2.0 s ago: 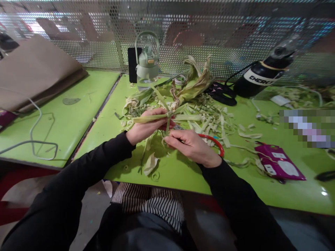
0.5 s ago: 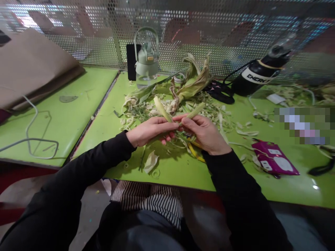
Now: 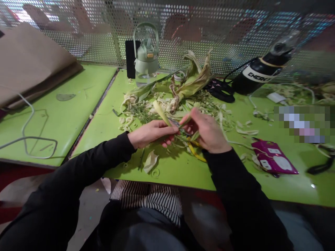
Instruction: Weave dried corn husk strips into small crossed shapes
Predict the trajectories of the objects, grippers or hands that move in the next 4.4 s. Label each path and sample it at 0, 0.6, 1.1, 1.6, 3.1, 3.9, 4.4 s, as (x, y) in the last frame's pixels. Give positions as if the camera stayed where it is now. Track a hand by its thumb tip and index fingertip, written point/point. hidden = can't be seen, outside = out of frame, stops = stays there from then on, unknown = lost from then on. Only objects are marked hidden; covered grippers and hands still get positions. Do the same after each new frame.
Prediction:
crossed corn husk strips: (177, 128) (180, 139) (181, 133) (170, 110) (175, 114) (175, 119) (173, 118)
left hand: (179, 129)/(177, 136) (185, 139)/(182, 145) (180, 129)/(185, 135) (168, 113)/(171, 109) (173, 114)/(171, 119) (176, 125)/(174, 125) (175, 122)/(174, 126)
right hand: (196, 103)/(182, 123) (175, 119)/(174, 127) (177, 111)/(176, 118) (166, 120)/(172, 130) (175, 120)/(174, 132) (184, 116)/(182, 117) (189, 111)/(179, 120)

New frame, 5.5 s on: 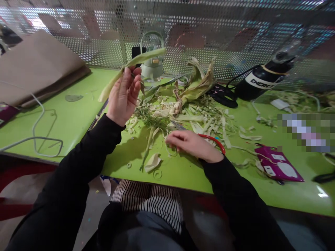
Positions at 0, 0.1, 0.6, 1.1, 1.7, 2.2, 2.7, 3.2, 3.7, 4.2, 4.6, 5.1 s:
crossed corn husk strips: (125, 68) (134, 73) (176, 117) (178, 120) (181, 122) (182, 125) (182, 120) (177, 123) (172, 126) (173, 125) (178, 131) (175, 134)
left hand: (131, 71)/(142, 71) (137, 75)/(147, 78) (170, 120)/(172, 120) (174, 124)/(174, 123) (185, 123)/(179, 127) (185, 125)/(178, 134) (181, 124)/(181, 113) (176, 126)/(178, 122) (176, 130)/(172, 131) (170, 125)/(175, 126) (179, 133)/(181, 136) (181, 136)/(181, 140)
right hand: (166, 137)/(167, 142) (164, 138)/(165, 141) (171, 128)/(172, 135) (177, 123)/(178, 132) (182, 129)/(181, 137) (178, 133)/(179, 142) (184, 126)/(182, 129) (178, 127)/(179, 130) (178, 130)/(187, 143) (179, 125)/(178, 130) (176, 124)/(174, 128) (176, 124)/(179, 133)

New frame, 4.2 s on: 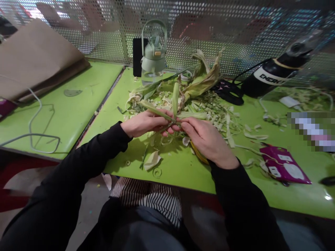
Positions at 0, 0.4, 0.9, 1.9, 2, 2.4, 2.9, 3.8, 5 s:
crossed corn husk strips: (174, 122) (179, 129) (175, 132) (171, 116) (173, 116) (173, 114) (177, 118) (172, 121) (176, 121)
left hand: (171, 123)/(176, 123) (180, 131)/(182, 135) (182, 134)/(182, 139) (170, 117)/(176, 116) (171, 117)/(178, 115) (171, 120)/(175, 112) (170, 134)/(186, 110) (169, 122)/(174, 117) (177, 125)/(178, 120)
right hand: (180, 122)/(179, 127) (177, 122)/(174, 126) (177, 121)/(180, 131) (184, 119)/(185, 116) (185, 119)/(186, 117) (171, 128)/(173, 129) (171, 127)/(175, 133) (177, 129)/(173, 123) (177, 120)/(178, 123)

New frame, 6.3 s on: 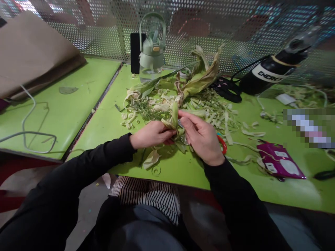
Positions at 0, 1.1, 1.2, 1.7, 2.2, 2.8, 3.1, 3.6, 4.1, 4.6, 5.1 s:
crossed corn husk strips: (175, 127) (175, 127) (176, 127) (176, 127) (179, 125) (179, 123) (180, 122) (181, 123) (187, 124) (188, 121) (177, 128)
left hand: (176, 132)/(172, 139) (172, 128)/(177, 127) (174, 128)/(180, 127) (175, 131)/(178, 132) (175, 128)/(178, 124) (177, 124)/(177, 122) (177, 122)/(177, 121) (178, 121)/(175, 121) (180, 125)/(174, 126) (177, 125)/(170, 125) (179, 127)/(176, 129)
right hand: (180, 118)/(174, 112) (183, 126)/(181, 129) (183, 125)/(181, 127) (179, 128)/(178, 130) (180, 124)/(180, 125) (180, 125)/(179, 124) (182, 122)/(181, 120) (181, 121)/(181, 116) (189, 117)/(186, 122) (181, 124)/(184, 121) (174, 132)/(175, 121)

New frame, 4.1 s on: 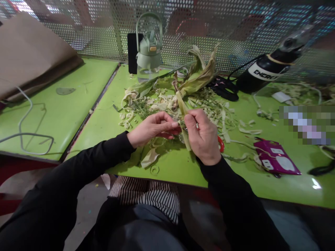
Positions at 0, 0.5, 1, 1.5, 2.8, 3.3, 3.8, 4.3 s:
crossed corn husk strips: (184, 123) (185, 120) (175, 127) (172, 125) (173, 125) (169, 116) (171, 113) (169, 115)
left hand: (178, 124)/(171, 124) (175, 124)/(168, 124) (176, 126)/(174, 128) (179, 129)/(179, 130) (177, 133)/(166, 139) (171, 112)/(180, 117) (174, 117)/(182, 111) (173, 118)/(178, 112)
right hand: (186, 115)/(183, 121) (178, 122)/(182, 120) (172, 130)/(173, 120) (179, 123)/(187, 123) (174, 125)/(173, 122) (195, 114)/(193, 119) (167, 125)/(170, 131) (164, 136)/(174, 145)

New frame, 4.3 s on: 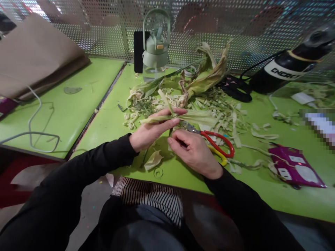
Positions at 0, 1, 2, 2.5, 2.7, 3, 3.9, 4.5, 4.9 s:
crossed corn husk strips: (174, 116) (176, 134) (176, 126) (179, 135) (180, 138) (182, 129) (180, 124) (180, 127) (176, 117)
left hand: (179, 120)/(185, 113) (181, 136)/(179, 135) (182, 132)/(179, 131) (183, 137)/(180, 144) (184, 136)/(180, 146) (179, 134)/(189, 129) (182, 125)/(181, 120) (184, 126)/(183, 121) (176, 121)/(176, 119)
right hand: (169, 138)/(179, 149) (182, 134)/(175, 118) (187, 125)/(191, 139) (188, 124)/(183, 127) (192, 120)/(186, 127) unknown

